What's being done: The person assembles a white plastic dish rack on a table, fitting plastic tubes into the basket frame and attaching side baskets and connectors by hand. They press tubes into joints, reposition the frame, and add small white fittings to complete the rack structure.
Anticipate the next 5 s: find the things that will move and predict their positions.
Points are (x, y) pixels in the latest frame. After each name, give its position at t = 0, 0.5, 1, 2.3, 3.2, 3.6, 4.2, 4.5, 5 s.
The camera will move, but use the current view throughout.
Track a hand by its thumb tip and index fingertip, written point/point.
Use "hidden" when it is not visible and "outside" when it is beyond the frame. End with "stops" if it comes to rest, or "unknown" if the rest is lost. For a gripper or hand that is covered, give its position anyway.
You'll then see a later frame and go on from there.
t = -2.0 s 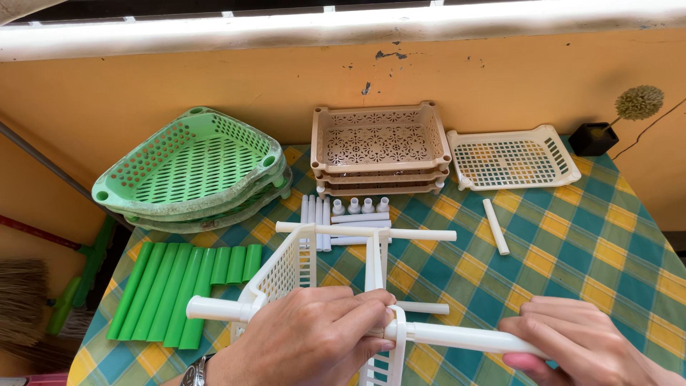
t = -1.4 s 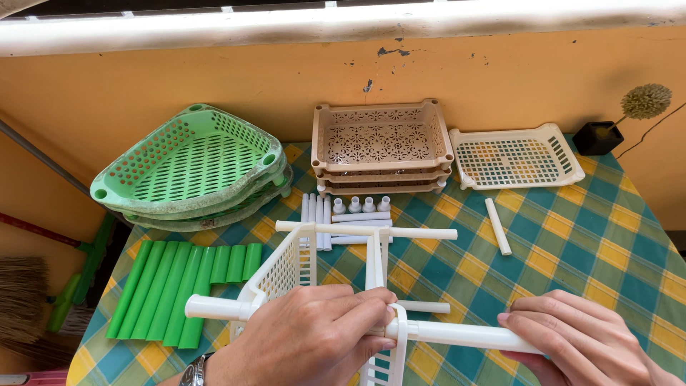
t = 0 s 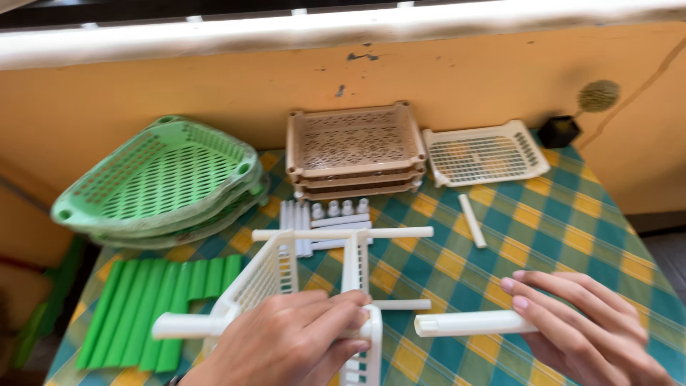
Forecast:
white plastic rack frame with baskets: (305, 292) (313, 285) (309, 280) (311, 281) (303, 323) (306, 300) (310, 315) (297, 312) (304, 271)
white plastic tube: (477, 323) (525, 204) (490, 214) (485, 203) (481, 209) stops
white plastic tube: (403, 305) (403, 305) (403, 305) (403, 305) (403, 305) (399, 302) (403, 299) (397, 304) (406, 342)
white plastic tube: (472, 221) (472, 221) (472, 221) (478, 204) (473, 211) stops
left hand: (356, 345)/(355, 312) (350, 337)/(348, 292) (343, 330)/(344, 303) (341, 328)/(342, 304) (362, 290)/(356, 265) (336, 366)/(339, 350) outside outside (309, 292)/(300, 276)
right hand: (514, 309)/(524, 288) (524, 231)/(538, 218) (486, 229)/(496, 224) (477, 220)/(483, 209) (409, 300)/(406, 273) (399, 305)/(388, 292) (401, 303)/(394, 290) (403, 307)/(395, 294) (425, 336)/(415, 321)

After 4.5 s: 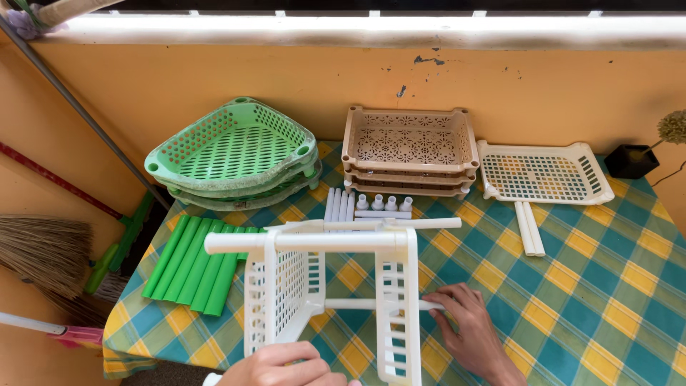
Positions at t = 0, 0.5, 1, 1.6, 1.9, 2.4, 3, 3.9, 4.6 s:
white plastic rack frame with baskets: (332, 295) (348, 255) (359, 265) (366, 262) (358, 262) (361, 264) (362, 248) (373, 276) (374, 296)
white plastic tube: (431, 306) (435, 343) (443, 365) (445, 357) (445, 359) (452, 357) (467, 358) (557, 311) (514, 244)
left hand: (331, 383)/(344, 379) (359, 265)/(353, 249) (385, 189)/(383, 180) (394, 205)/(400, 173) (395, 356)/(406, 322) (363, 354)/(369, 343) (354, 349)/(370, 337) (333, 293)/(384, 257) (371, 236)/(389, 221)
right hand: (434, 315)/(427, 301) (452, 348)/(445, 331) (461, 367)/(454, 354) (461, 363)/(451, 347) (461, 366)/(449, 349) (463, 366)/(452, 345) (472, 365)/(463, 339) (554, 307)/(551, 272) (503, 241)/(492, 229)

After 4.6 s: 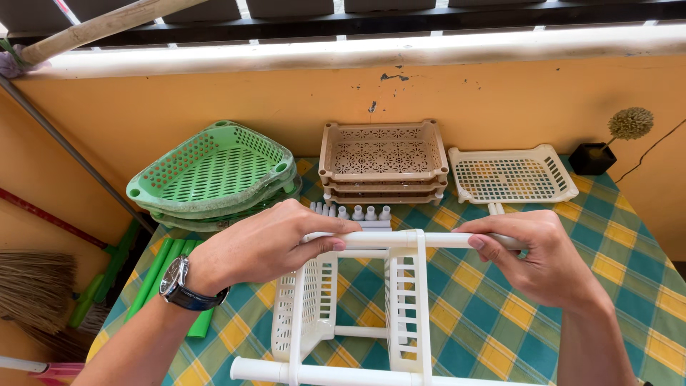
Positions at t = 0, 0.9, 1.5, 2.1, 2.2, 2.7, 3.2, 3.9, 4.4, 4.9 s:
white plastic rack frame with baskets: (352, 302) (348, 293) (341, 292) (344, 298) (347, 300) (357, 301) (355, 303) stops
white plastic tube: (472, 241) (466, 244) (462, 248) (474, 245) (479, 246) (480, 246) (485, 257) (489, 257) (486, 273) (479, 283)
left hand: (343, 244)/(361, 229) (403, 252)/(393, 242) (398, 250)/(391, 243) (402, 251)/(388, 245) (407, 253)/(388, 246) (418, 259)/(401, 246) (422, 269)/(404, 256) (421, 269)/(404, 256) (418, 281)/(398, 270) (413, 291)/(394, 278)
right hand: (471, 241)/(460, 231) (488, 239)/(477, 238) (483, 254)/(488, 250) (491, 253)/(494, 241) (491, 251)/(493, 244) (483, 249)/(486, 262) (487, 266)/(494, 250) (491, 267)/(492, 252) (486, 283)/(495, 293) (476, 294)/(497, 283)

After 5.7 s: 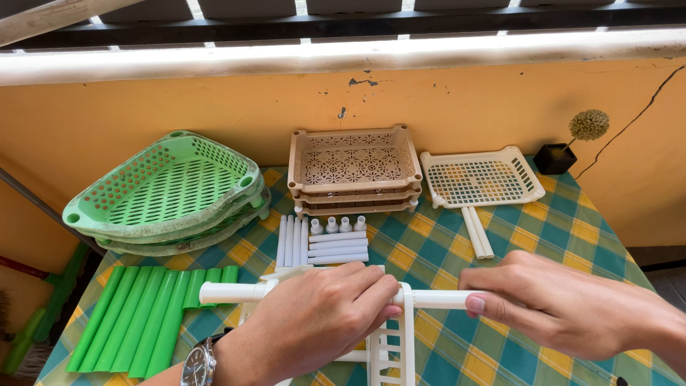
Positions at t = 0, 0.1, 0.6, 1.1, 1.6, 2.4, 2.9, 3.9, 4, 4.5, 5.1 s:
right hand: (471, 304)/(489, 316) (471, 309)/(486, 323) (464, 310)/(482, 296) (465, 294)/(486, 274) (470, 312)/(487, 300) (476, 295)/(491, 277) (481, 319)/(487, 309) (480, 299)/(493, 282) (476, 312)/(490, 287) (479, 315)/(485, 289) (484, 300)/(499, 279)

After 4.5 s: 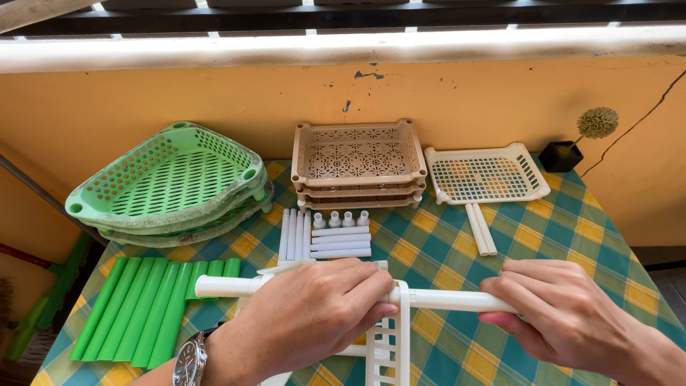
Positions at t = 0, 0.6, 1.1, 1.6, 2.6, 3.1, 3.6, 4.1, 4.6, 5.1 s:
white plastic rack frame with baskets: (328, 332) (328, 335) (326, 332) (325, 333) (327, 333) (320, 331) (333, 320) (343, 309) stops
white plastic tube: (463, 301) (464, 308) (463, 304) (462, 302) (465, 303) (470, 292) (528, 228) (502, 222) (493, 228) (489, 223)
left hand: (391, 314)/(371, 299) (392, 319)/(369, 303) (392, 317)/(370, 302) (390, 317)/(369, 300) (393, 315)/(371, 299) (384, 309)/(371, 283) (377, 313)/(366, 288) stops
right hand: (481, 314)/(488, 288) (487, 300)/(502, 279) (494, 317)/(489, 306) (485, 317)/(486, 286) (490, 299)/(492, 278) (498, 290)/(505, 279) (529, 243)/(544, 227) (501, 234)/(511, 231) (489, 229)/(500, 229) (470, 233)/(494, 220)

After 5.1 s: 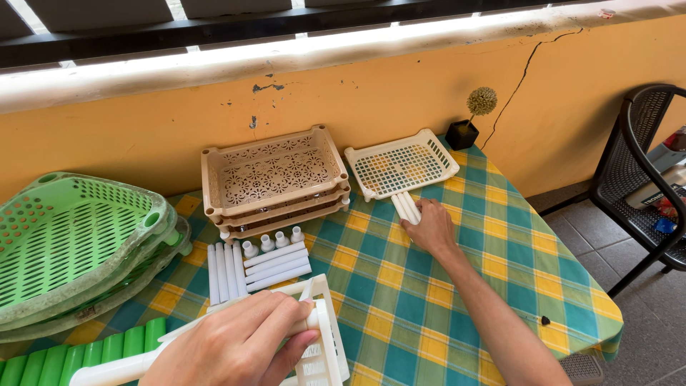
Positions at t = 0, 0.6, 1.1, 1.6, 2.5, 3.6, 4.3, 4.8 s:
white plastic rack frame with baskets: (273, 345) (275, 341) (260, 363) (255, 345) (250, 329) (262, 353) (262, 332) (258, 325)
white plastic tube: hidden hidden hidden (418, 339) (401, 317) (416, 301) (384, 229) (376, 228)
left hand: (309, 337)/(297, 318) (296, 299)/(287, 283) (298, 279)/(283, 265) (289, 256)/(289, 238) (287, 247)/(295, 212) outside/(247, 357) (307, 272)/(304, 244) (313, 259)/(306, 241)
right hand: (399, 220)/(416, 204) outside unknown

